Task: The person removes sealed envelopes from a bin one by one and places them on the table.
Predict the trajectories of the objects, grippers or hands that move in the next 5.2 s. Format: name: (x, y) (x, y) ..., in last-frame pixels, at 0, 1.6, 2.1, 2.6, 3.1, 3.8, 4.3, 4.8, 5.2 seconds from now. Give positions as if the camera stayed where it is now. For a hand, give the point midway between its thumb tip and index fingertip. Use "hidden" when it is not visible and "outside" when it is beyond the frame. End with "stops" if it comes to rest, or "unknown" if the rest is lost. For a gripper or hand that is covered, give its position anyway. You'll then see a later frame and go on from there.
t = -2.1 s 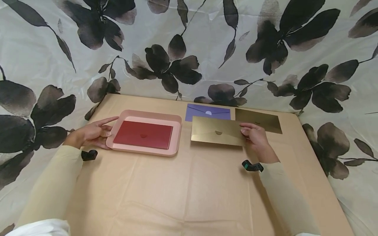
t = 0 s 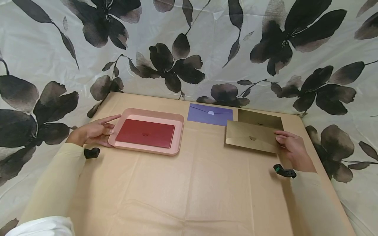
gold envelope: (252, 137) (263, 140) stops
right hand: (275, 135) (286, 138) (285, 138) (284, 139) (285, 140) (286, 140) (287, 140) (289, 139) (277, 135)

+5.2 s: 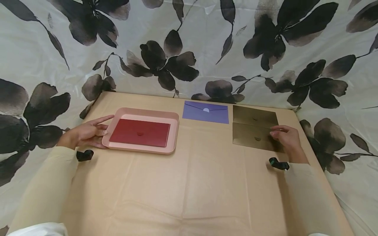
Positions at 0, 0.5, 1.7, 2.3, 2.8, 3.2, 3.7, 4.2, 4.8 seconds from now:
right hand: (272, 131) (255, 130) (242, 131) (223, 131) (211, 135) (202, 135) (189, 133) (173, 133) (162, 126)

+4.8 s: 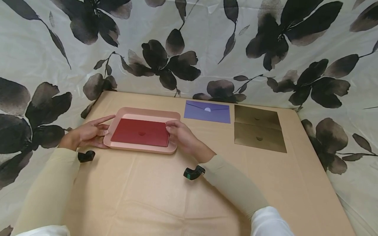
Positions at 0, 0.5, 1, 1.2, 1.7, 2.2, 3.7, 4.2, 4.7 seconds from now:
red envelope: (141, 132) (141, 133) (142, 129) (141, 129) (141, 126) (143, 127) (151, 125) (160, 121) (167, 121)
right hand: (164, 126) (167, 121) (166, 126) (164, 124) (156, 125) (160, 124) (174, 122) (182, 120) (190, 120)

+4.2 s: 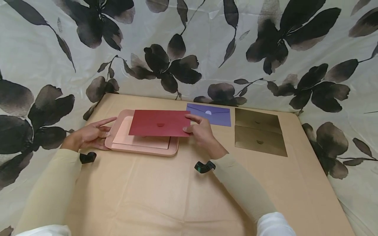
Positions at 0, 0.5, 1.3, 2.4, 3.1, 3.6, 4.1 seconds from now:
red envelope: (161, 123) (168, 123) (180, 123) (192, 126) (203, 127) (208, 128) (212, 129)
right hand: (183, 122) (190, 122) (202, 123) (215, 127) (225, 129) (230, 129) (233, 131)

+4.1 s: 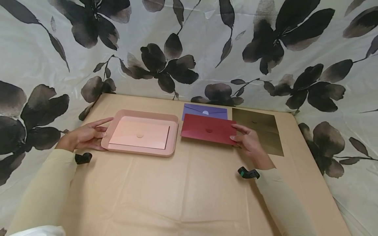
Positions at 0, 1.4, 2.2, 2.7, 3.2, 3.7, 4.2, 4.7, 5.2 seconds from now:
red envelope: (209, 129) (205, 134) stops
right hand: (230, 131) (226, 134) (224, 136) stops

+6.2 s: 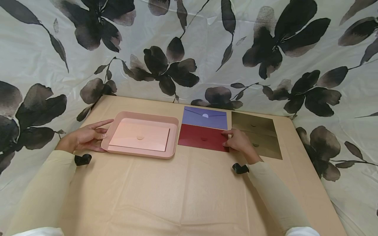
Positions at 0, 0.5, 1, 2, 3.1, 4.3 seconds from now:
right hand: (222, 139) (222, 140) (220, 138) (199, 138) (168, 134) (162, 129)

